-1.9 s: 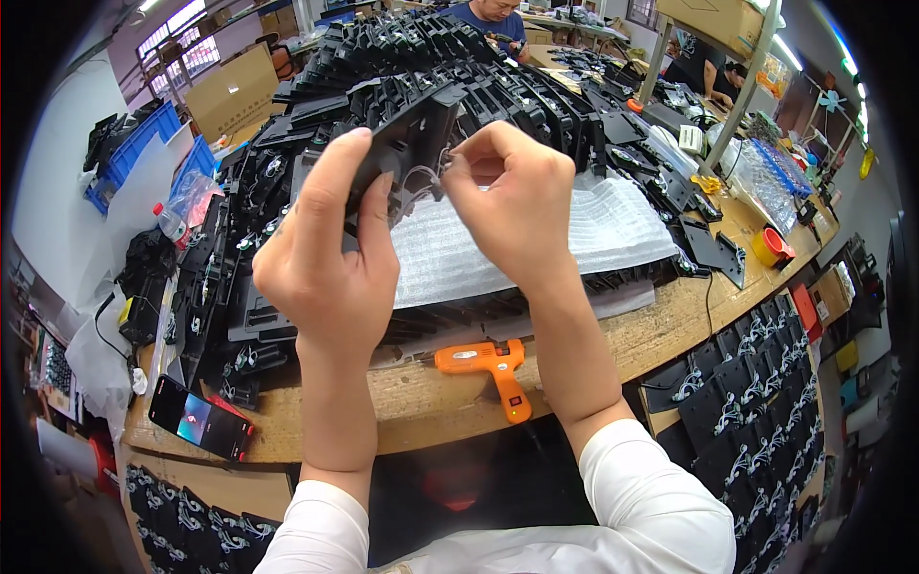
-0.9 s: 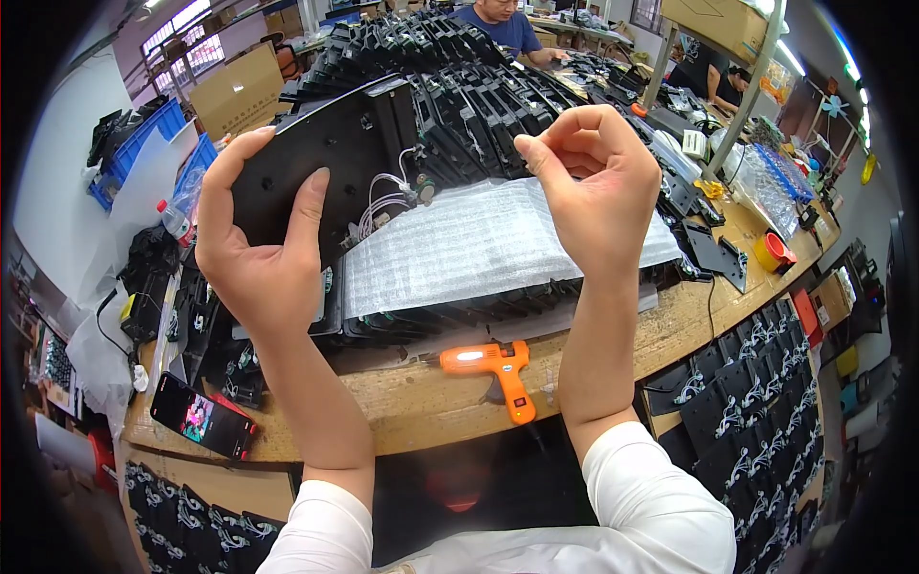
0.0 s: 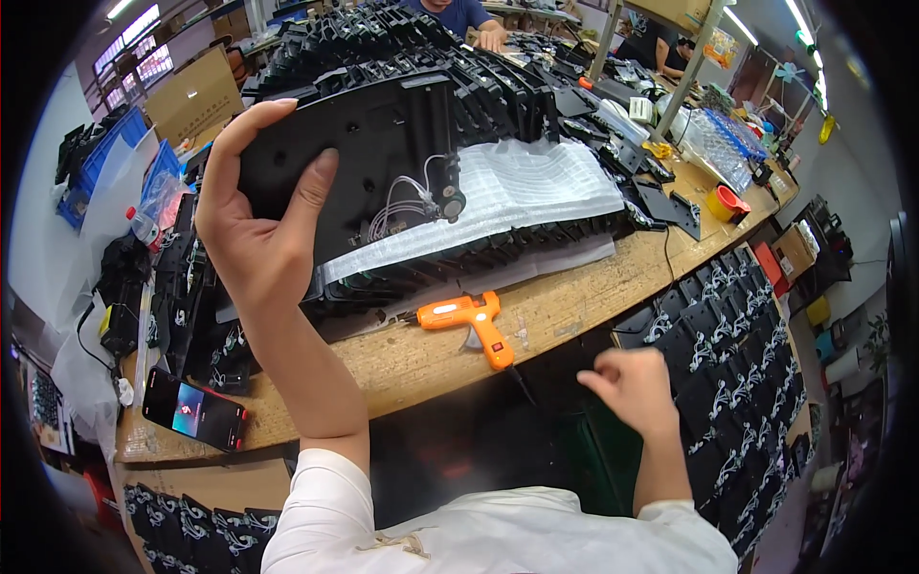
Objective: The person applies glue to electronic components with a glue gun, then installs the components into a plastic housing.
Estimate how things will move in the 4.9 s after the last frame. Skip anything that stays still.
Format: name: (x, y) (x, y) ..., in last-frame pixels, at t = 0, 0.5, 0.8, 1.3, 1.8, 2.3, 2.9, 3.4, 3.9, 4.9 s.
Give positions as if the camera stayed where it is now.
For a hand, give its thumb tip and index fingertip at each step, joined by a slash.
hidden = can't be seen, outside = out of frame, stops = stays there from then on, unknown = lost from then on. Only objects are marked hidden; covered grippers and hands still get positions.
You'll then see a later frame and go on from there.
black plastic housing with wired circuit boards: (352, 165) (301, 153) (314, 150) (312, 152) (314, 160) (309, 157) (317, 159) (315, 168) (309, 165) (319, 171)
left hand: (329, 153)/(281, 105) (274, 144)/(231, 112) (294, 141)/(253, 105) (282, 153)/(249, 112) (286, 156)/(262, 117) (280, 152)/(241, 111) (295, 151)/(259, 110) (297, 161)/(267, 117) (288, 160)/(254, 118) (302, 166)/(275, 120)
right hand: (597, 375)/(603, 369) (405, 145)/(402, 133) (404, 138)/(405, 132) (391, 146)/(393, 138) (394, 168)/(402, 171) (404, 142)/(396, 130) (402, 146)/(401, 137) (402, 169)/(399, 155) (390, 152)/(392, 146) (396, 172)/(410, 172)

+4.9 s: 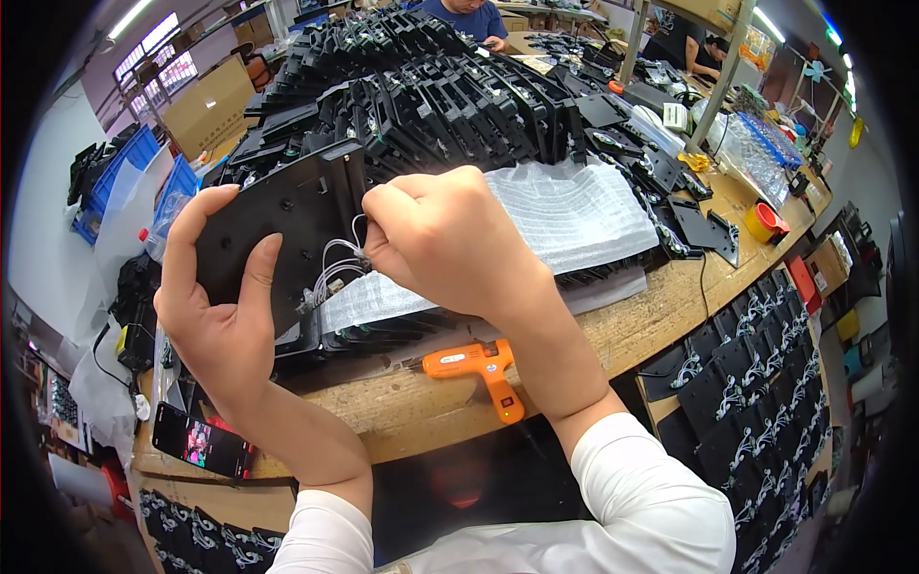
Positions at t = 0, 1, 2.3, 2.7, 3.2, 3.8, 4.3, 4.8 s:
black plastic housing with wired circuit boards: (287, 237) (223, 232) (438, 463) (430, 475) (447, 484) (442, 455) (502, 491) (496, 480)
left hand: (269, 232)/(229, 187) (200, 224)/(164, 200) (423, 462)/(346, 434) (412, 478)/(350, 462) (484, 523)/(468, 482) (445, 506)/(464, 475) (495, 516)/(492, 494) (473, 505)/(482, 484)
right hand: (381, 226)/(395, 228) (567, 329)/(568, 333) (484, 475)/(510, 449) (487, 480)/(498, 466) (484, 503)/(486, 487) (506, 500)/(515, 481) (495, 497)/(503, 491) (495, 481)/(500, 469)

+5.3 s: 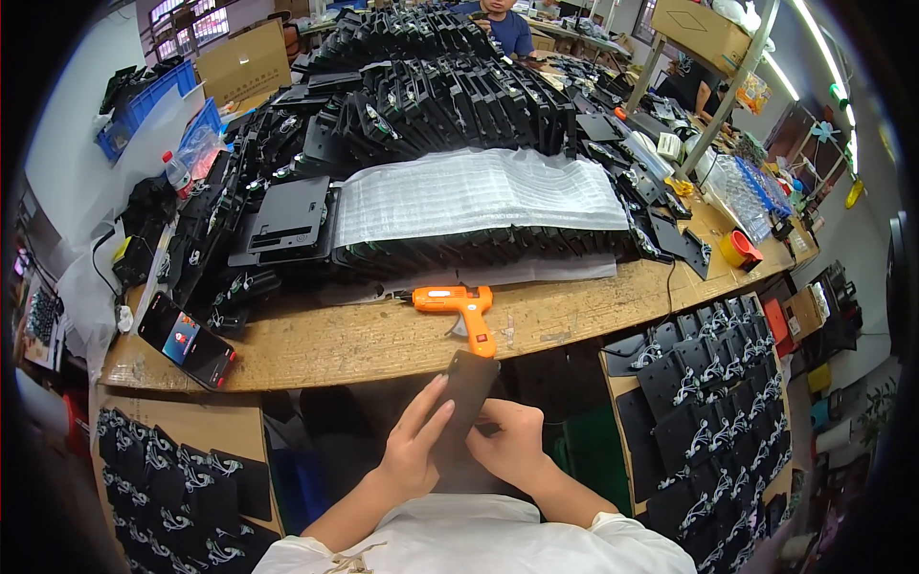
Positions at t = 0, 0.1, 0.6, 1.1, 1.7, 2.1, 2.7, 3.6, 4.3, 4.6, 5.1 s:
black plastic housing with wired circuit boards: (464, 402) (459, 399) (461, 391) (436, 379) (444, 385) (460, 378) (373, 370) (409, 369) (414, 379) (395, 388) (405, 389)
left hand: (441, 433)/(452, 397) (439, 432)/(447, 395) (441, 426)/(445, 400) (446, 437)/(453, 427) (460, 436)/(456, 430) (466, 425)/(456, 418) (366, 389)/(380, 398) (420, 407)/(426, 417) (430, 423)/(424, 429) (424, 434)/(413, 433) (428, 438)/(418, 446)
right hand: (461, 416)/(464, 402) (461, 416)/(461, 400) (468, 413)/(467, 408) (459, 426)/(455, 423) (466, 433)/(468, 428) (479, 424)/(481, 421) (572, 374)/(578, 376) (433, 425)/(436, 414) (435, 429)/(433, 423) (431, 432)/(425, 429) (437, 432)/(435, 429)

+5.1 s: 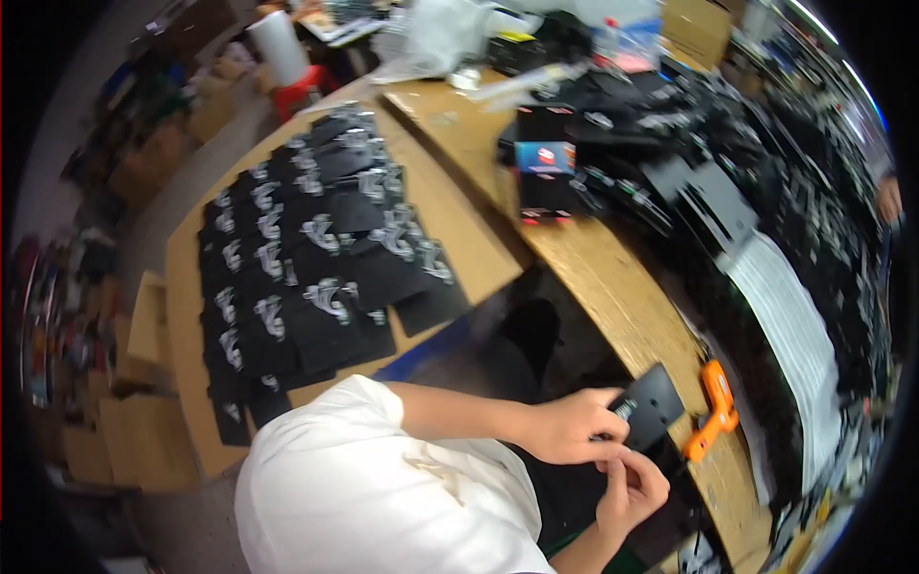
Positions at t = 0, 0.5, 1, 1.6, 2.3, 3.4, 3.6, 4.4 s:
black plastic housing with wired circuit boards: (643, 409) (645, 416) (642, 420) (631, 407) (726, 457) (742, 405) (743, 410) (743, 414)
left hand: (617, 457)/(598, 450) (616, 464)/(597, 455) (609, 460)/(595, 455) (617, 435)/(593, 435) (715, 445)/(704, 460) (729, 412)/(712, 423) (719, 424)/(714, 426) (711, 432)/(711, 427)
right hand: (612, 455)/(615, 452) (612, 460)/(614, 456) (610, 459)/(612, 456) (677, 467)/(675, 467) (663, 555)/(671, 548) (714, 441)/(724, 443) (719, 438)/(721, 436) (714, 443)/(725, 446)

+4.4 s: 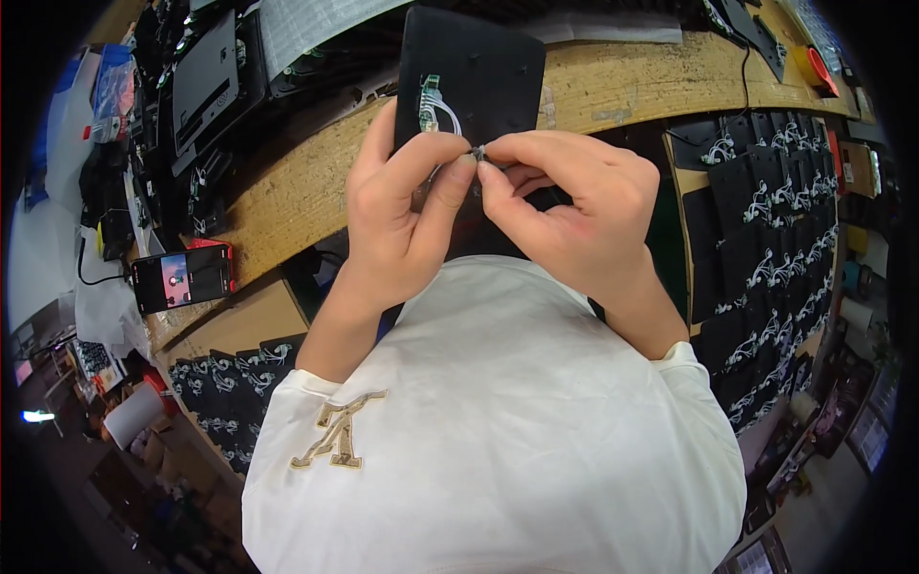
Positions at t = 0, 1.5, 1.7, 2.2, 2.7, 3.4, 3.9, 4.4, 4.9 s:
black plastic housing with wired circuit boards: (471, 95) (479, 107) (491, 106) (485, 105) (509, 89) (508, 61) (467, 302) (443, 241) (435, 236)
left hand: (469, 164)/(465, 157) (471, 187)/(475, 171) (480, 184)/(484, 170) (458, 170)/(456, 166) (457, 116)/(466, 138) (435, 170)/(355, 76) (392, 225)/(504, 200) (396, 270)/(480, 135) (381, 260)/(465, 131)
right hand: (490, 167)/(501, 154) (505, 194)/(504, 190) (512, 181)/(515, 177) (580, 154)/(596, 145) (670, 249)/(665, 244) (570, 116)/(559, 95) (498, 251)/(469, 251) (500, 240)/(486, 232) (521, 200)/(514, 188)

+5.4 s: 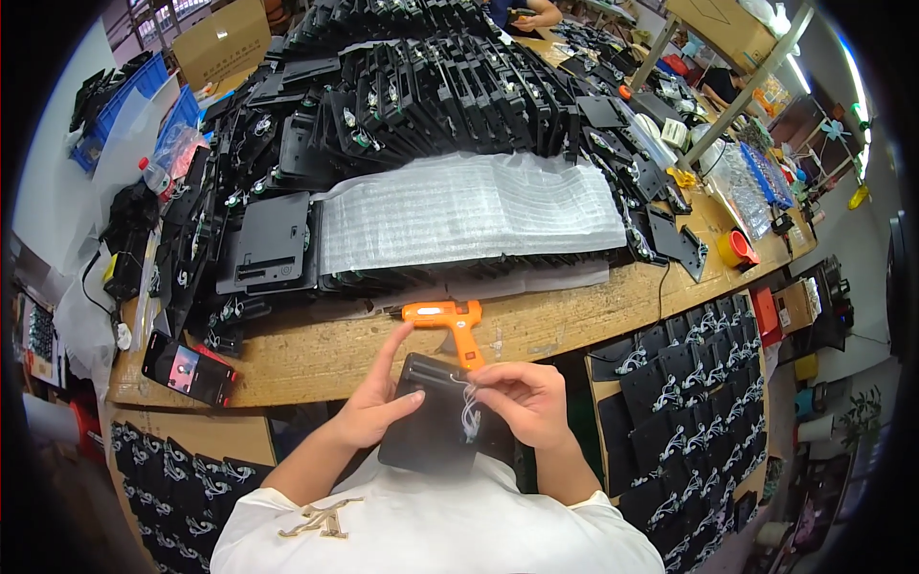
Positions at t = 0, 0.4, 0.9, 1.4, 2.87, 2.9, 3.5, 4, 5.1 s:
black plastic housing with wired circuit boards: (434, 416) (445, 407) (438, 400) (447, 403) (431, 454) (432, 454) (433, 454) (429, 449) (549, 382)
left hand: (422, 399)/(415, 333) (447, 407)/(461, 380) (451, 384)/(452, 377) (447, 392)/(463, 341) (434, 437)/(448, 412) (433, 437)/(448, 413) (435, 421)/(438, 413) (428, 418)/(430, 409) (370, 536)/(524, 447)
right hand: (480, 394)/(478, 378) (460, 401)/(459, 398) (472, 378)/(477, 351) (482, 379)/(479, 367) (457, 417)/(456, 408) (456, 419)/(456, 409) (446, 418)/(448, 403) (443, 410)/(439, 397) (558, 413)/(564, 387)

